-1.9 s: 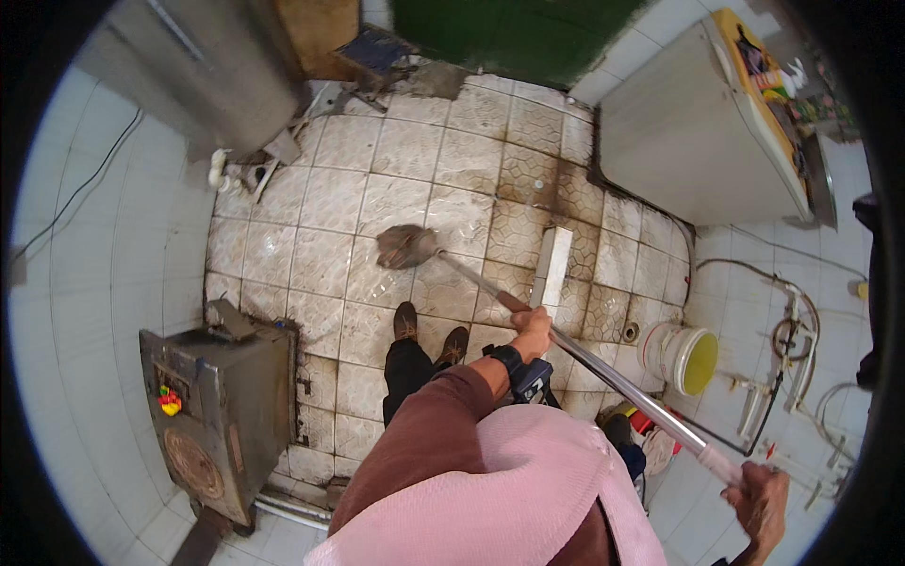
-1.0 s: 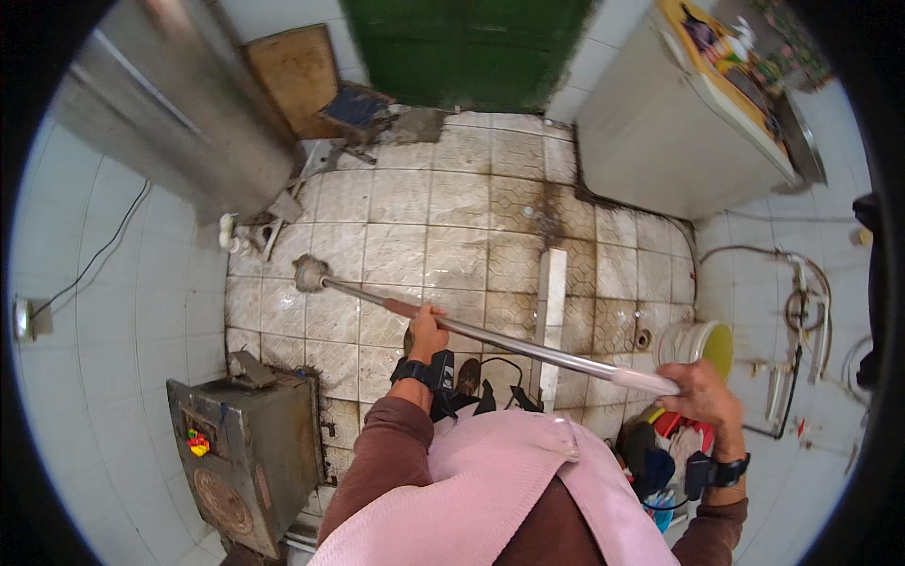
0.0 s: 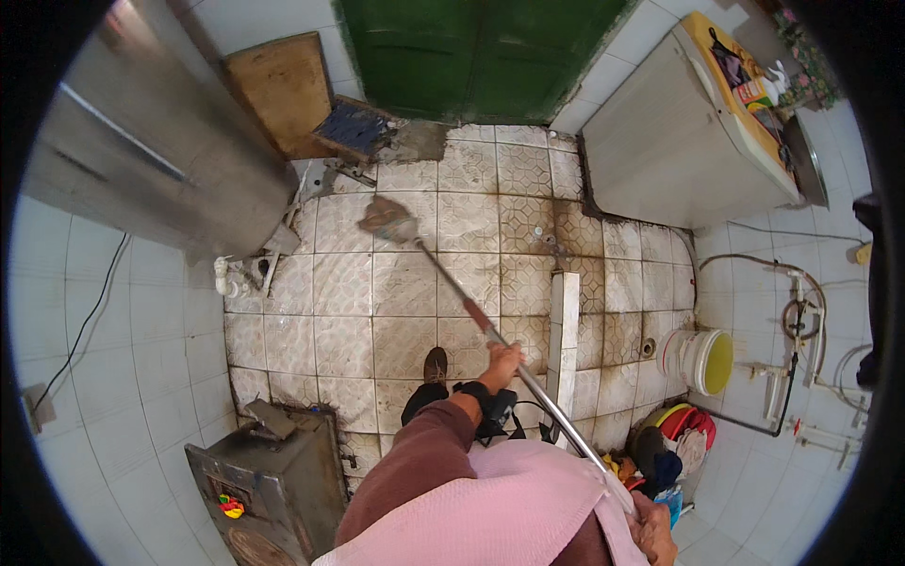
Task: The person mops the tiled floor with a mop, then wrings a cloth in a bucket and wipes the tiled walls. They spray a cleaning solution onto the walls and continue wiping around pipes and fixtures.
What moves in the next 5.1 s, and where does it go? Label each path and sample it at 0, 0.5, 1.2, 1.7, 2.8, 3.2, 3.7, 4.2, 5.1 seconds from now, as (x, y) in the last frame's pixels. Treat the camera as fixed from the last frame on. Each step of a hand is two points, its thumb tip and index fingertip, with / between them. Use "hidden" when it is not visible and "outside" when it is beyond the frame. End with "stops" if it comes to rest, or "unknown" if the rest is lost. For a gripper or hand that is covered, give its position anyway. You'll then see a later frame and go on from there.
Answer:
mop with metal handle: (506, 352) (591, 374) (491, 381) (488, 377) (589, 359) (502, 288) (553, 226) (541, 225) (596, 267)
left hand: (518, 343)/(518, 355) (598, 377)/(586, 369) (455, 346)/(460, 350) (433, 335)/(439, 344) (596, 356)/(586, 350) (504, 280)/(490, 285) (503, 239)/(501, 251) (489, 218)/(492, 225) (586, 290)/(576, 285)
right hand: (624, 512)/(632, 495) outside/(638, 553) (632, 454)/(638, 443) (650, 472)/(659, 456) outside (598, 445)/(609, 431) (663, 366)/(669, 356) (691, 329)/(692, 314) (617, 413)/(614, 408)

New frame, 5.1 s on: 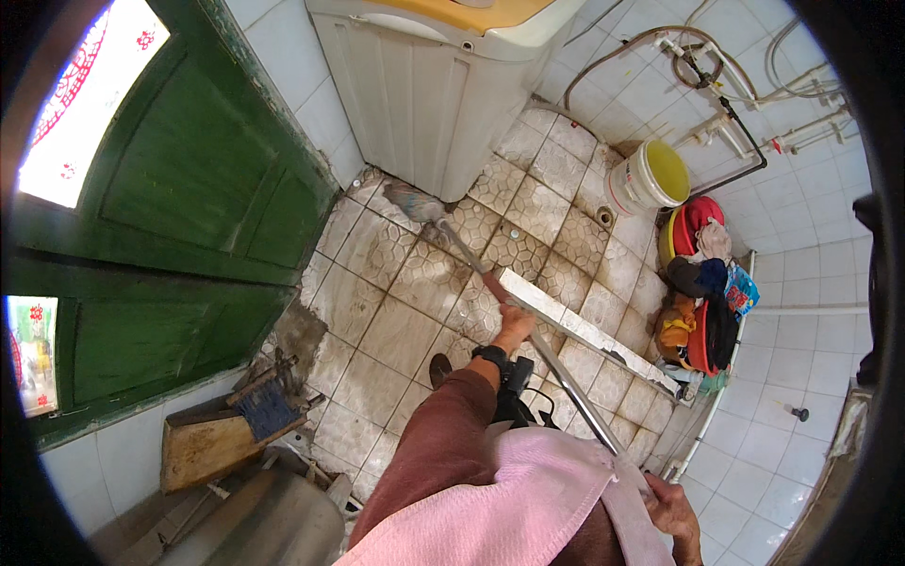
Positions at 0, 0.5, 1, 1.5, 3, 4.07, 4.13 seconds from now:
mop with metal handle: (526, 328) (547, 360) (472, 380) (552, 374) (595, 390) (521, 168) (523, 172)
left hand: (531, 311)/(520, 312) (567, 361)/(556, 357) (458, 359)/(451, 359) (545, 370)/(542, 373) (563, 354)/(561, 359) (564, 184)/(560, 172) (558, 180)/(554, 168)
right hand: (638, 495)/(636, 482) (668, 541)/(681, 518) (612, 493)/(612, 473) (635, 527)/(634, 514) (684, 524)/(698, 502) (681, 332)/(676, 323) (663, 324)/(658, 318)

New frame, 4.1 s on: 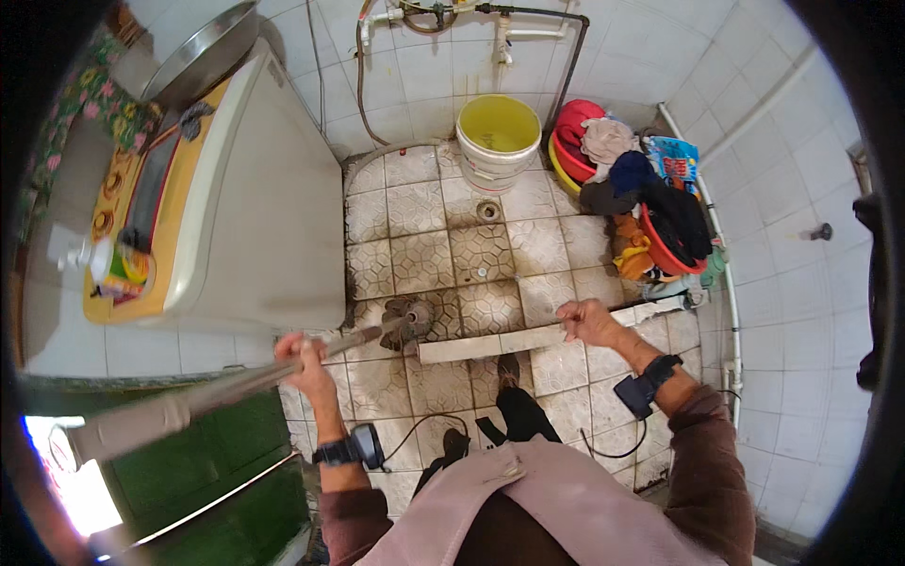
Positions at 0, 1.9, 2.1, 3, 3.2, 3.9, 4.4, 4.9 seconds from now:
mop with metal handle: (269, 375) hidden (355, 377) (277, 382) (306, 303) (414, 346) (476, 321) (574, 287)
small round silver cap: (482, 272) (489, 314) (487, 317) (174, 186) (128, 216) stops
right hand: (566, 325)/(558, 319) (485, 330)/(488, 322) (484, 334)/(487, 325) (198, 192)/(200, 164) (194, 216)/(190, 171) unknown

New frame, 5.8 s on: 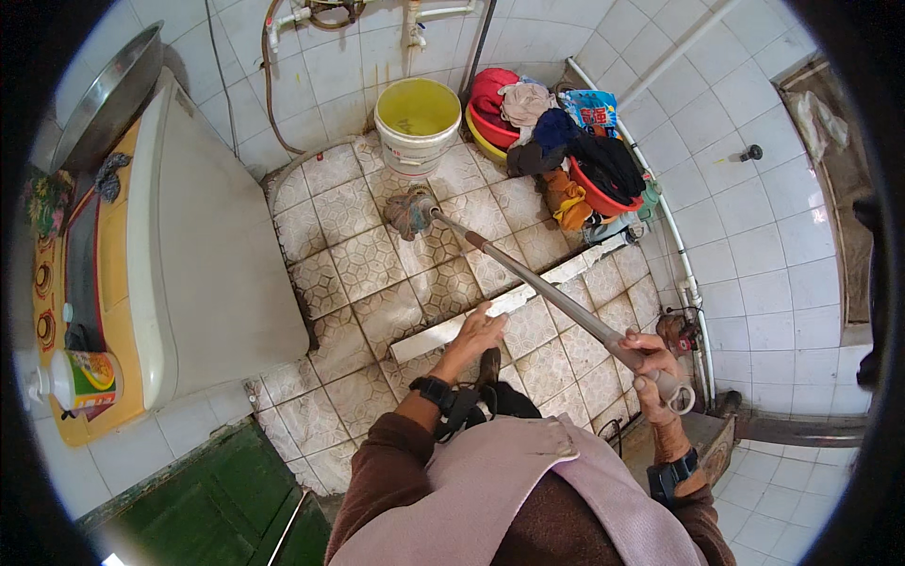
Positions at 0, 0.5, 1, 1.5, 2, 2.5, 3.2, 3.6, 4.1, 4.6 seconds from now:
mop with metal handle: (520, 272) (574, 354) (572, 383) (533, 302) (543, 404) (487, 318) (516, 410) (499, 439) (565, 434) (636, 425)
left hand: (502, 315)/(489, 303) (560, 326)/(560, 333) (575, 380)/(574, 387) (551, 340)/(556, 346) (561, 410)/(561, 413) (503, 326)/(505, 331) (488, 381)/(487, 386) (491, 411)/(488, 414) (588, 430)/(585, 429) (624, 407)/(622, 408)
right hand: (637, 377)/(640, 371) (734, 493)/(731, 485) (678, 529)/(677, 515) (614, 440)/(614, 416) (663, 538)/(661, 526) (588, 444)/(582, 417) (658, 551)/(656, 529) outside outside outside

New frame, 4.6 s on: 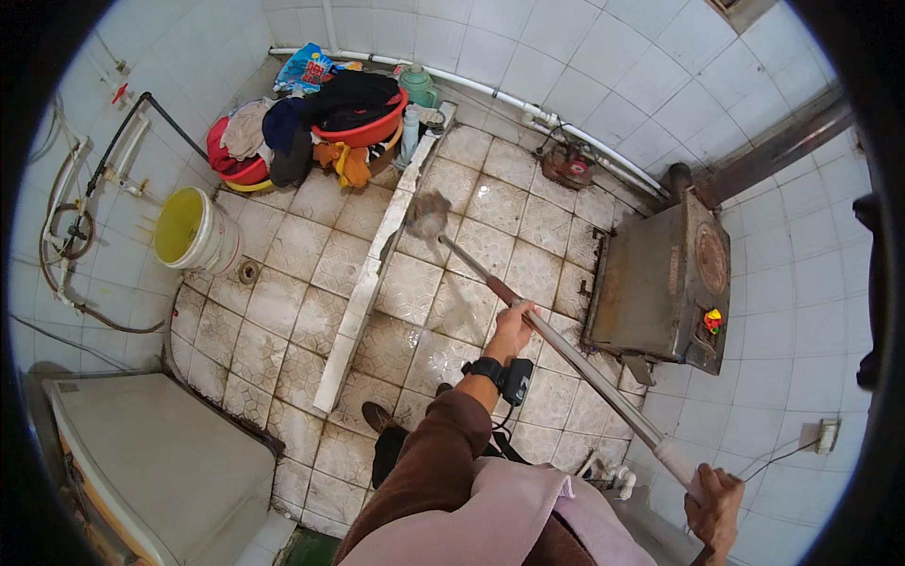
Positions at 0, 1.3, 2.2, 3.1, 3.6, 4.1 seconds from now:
mop with metal handle: (534, 321) (425, 452) (512, 480) (404, 468) (348, 431) (313, 459)
left hand: (526, 300)/(527, 301) (439, 397)/(442, 398) (502, 459)/(506, 460) (434, 462)/(434, 457) (403, 429)/(398, 423) (376, 502)/(371, 497)
right hand: (694, 500)/(702, 474) outside (730, 490)/(732, 470) (577, 507)/(573, 490) (506, 489)/(511, 482) (480, 498)/(483, 486)

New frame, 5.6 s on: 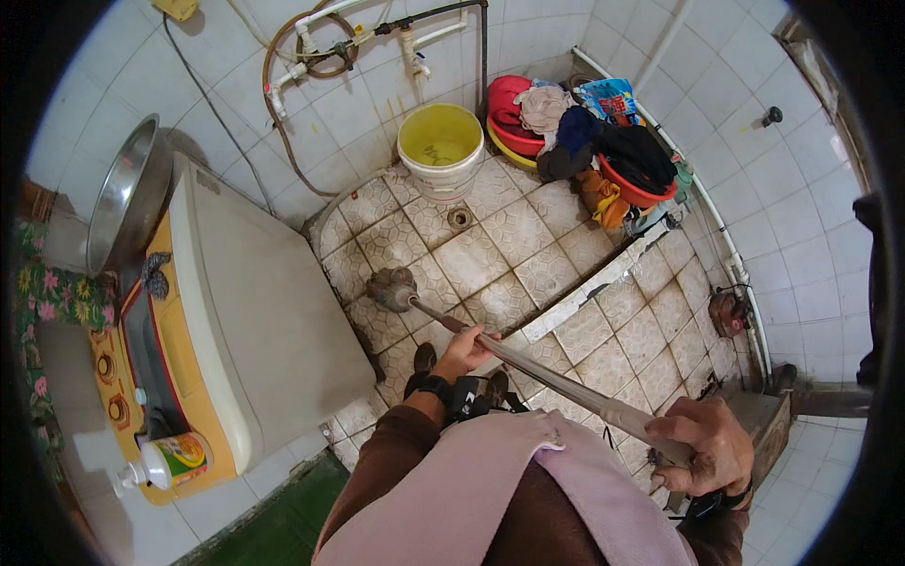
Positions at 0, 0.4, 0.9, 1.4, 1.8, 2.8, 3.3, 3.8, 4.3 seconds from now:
mop with metal handle: (498, 348) (470, 335) (420, 267) (474, 297) (524, 312) (474, 331) (553, 349) (604, 325) (535, 328)
left hand: (478, 324)/(486, 331) (479, 327)/(476, 328) (438, 266)/(434, 268) (498, 305)/(488, 314) (531, 304)/(532, 310) (465, 324)/(466, 327) (559, 343)/(553, 342) (602, 316)/(601, 321) (510, 315)/(513, 318)
right hand: (647, 480)/(653, 428) (646, 471)/(644, 431) (553, 391)/(536, 367) (590, 437)/(581, 420) (634, 525)/(627, 512) (645, 460)/(638, 452) outside (626, 538)/(632, 516) (669, 506)/(667, 490)

